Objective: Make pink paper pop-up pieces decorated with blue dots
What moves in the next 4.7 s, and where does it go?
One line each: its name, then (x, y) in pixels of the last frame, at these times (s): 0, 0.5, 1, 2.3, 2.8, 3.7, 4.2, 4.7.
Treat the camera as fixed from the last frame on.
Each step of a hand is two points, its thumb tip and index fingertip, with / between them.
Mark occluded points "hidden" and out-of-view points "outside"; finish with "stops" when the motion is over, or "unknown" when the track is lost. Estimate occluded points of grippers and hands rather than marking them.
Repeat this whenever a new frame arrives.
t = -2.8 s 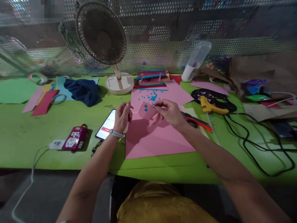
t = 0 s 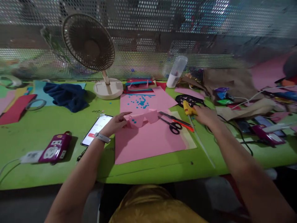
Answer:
yellow hot glue gun: (188, 109) (197, 100) (151, 129) (148, 134) (147, 135) (163, 117) (190, 110) hidden
left hand: (128, 123)/(132, 114) (130, 124)/(132, 121) (131, 125)/(130, 125) (133, 126)/(131, 126) stops
right hand: (197, 114)/(194, 108) (193, 109)/(195, 104) (155, 135)/(151, 131) (153, 140)/(149, 137) (152, 141)/(148, 137) (166, 123)/(164, 118) (191, 115)/(192, 111) (166, 104)/(166, 105)

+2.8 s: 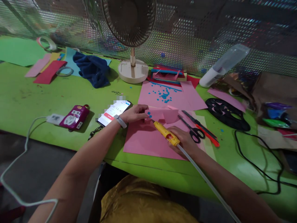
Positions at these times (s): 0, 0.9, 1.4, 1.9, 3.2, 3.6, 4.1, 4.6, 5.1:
yellow hot glue gun: (167, 134) (197, 120) (222, 119) hidden (223, 121) stops
right hand: (167, 141)/(165, 135) (192, 127)/(192, 120) (220, 126)/(223, 121) (196, 104)/(194, 105) (169, 102)/(168, 101) (168, 102)/(167, 101) (169, 101)/(167, 101) (168, 104)/(167, 104) (167, 104)/(167, 104)

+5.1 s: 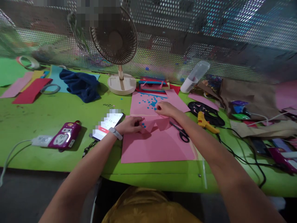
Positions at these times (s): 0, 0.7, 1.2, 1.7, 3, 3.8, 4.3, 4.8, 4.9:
small blue paper dot: (156, 109) (163, 107) (150, 129) hidden (147, 126) (148, 126) (148, 126) (150, 129) (150, 129)
left hand: (143, 129)/(140, 128) (144, 128)/(143, 127) (145, 129)/(142, 125) (147, 129)/(145, 124) (147, 132)/(147, 125) stops
right hand: (157, 111)/(157, 111) (164, 108)/(163, 109) (150, 128)/(151, 130) (152, 128)/(151, 130) (152, 129)/(151, 130) (151, 129)/(151, 130) (150, 130)/(151, 129) (152, 131)/(153, 131) (152, 131)/(153, 131)

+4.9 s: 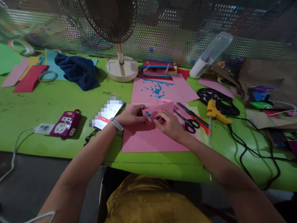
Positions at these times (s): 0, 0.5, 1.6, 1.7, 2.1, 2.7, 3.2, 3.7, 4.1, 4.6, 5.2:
folded pink paper strip with blue dots: (157, 110) (157, 110) (157, 110) (157, 110) (157, 110) (157, 111) (154, 117) (157, 109) (157, 109) (156, 109) (153, 112)
small blue paper dot: (152, 118) (151, 118) (152, 119) (152, 119) (151, 119) (152, 119) (148, 121) (152, 112) (151, 112) (150, 113) (147, 115)
left hand: (150, 122)/(149, 115) (150, 122)/(149, 115) (149, 123)/(150, 116) (150, 122)/(150, 116) (149, 122)/(150, 115) (149, 123)/(150, 115) (145, 122)/(151, 111) (154, 112)/(147, 94) (154, 111)/(149, 94) (155, 112)/(148, 94) (154, 109)/(148, 97)
right hand: (154, 120)/(155, 121) (154, 119)/(154, 121) (154, 119)/(154, 120) (154, 119)/(154, 120) (154, 120)/(154, 121) (153, 120)/(155, 121) (158, 113)/(159, 115) (162, 108)/(162, 111) (163, 107)/(162, 111) (161, 108)/(161, 112) (159, 111)/(159, 115)

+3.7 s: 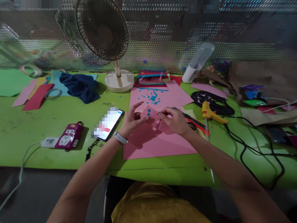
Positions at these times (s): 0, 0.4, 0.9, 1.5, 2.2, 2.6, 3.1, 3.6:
yellow hot glue gun: (208, 111) (208, 111) (208, 111) (208, 111) (208, 111) (208, 111) (208, 111) (216, 105)
small blue paper dot: (149, 118) (148, 119) (148, 119) (144, 122) (139, 121) stops
left hand: (150, 118)/(143, 102) (150, 117)/(144, 102) (151, 118)/(144, 102) (149, 115)/(144, 105) (132, 107)/(125, 98) (143, 115)/(143, 106) (158, 128)/(155, 130) (158, 130)/(157, 130)
right hand: (157, 114)/(158, 117) (158, 114)/(158, 117) (157, 115)/(157, 118) (155, 117)/(155, 120) (162, 112)/(160, 109) (181, 99)/(177, 100) (216, 119)/(213, 107) (217, 112)/(221, 102)

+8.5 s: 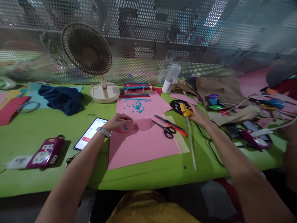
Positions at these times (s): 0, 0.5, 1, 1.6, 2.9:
left hand: (131, 122)/(132, 121) (128, 115)/(129, 114) (125, 113)/(128, 111) stops
right hand: (185, 115)/(186, 104) (158, 105)/(157, 107) (137, 108)/(136, 108) (144, 105)/(144, 107) (139, 109)/(139, 108)

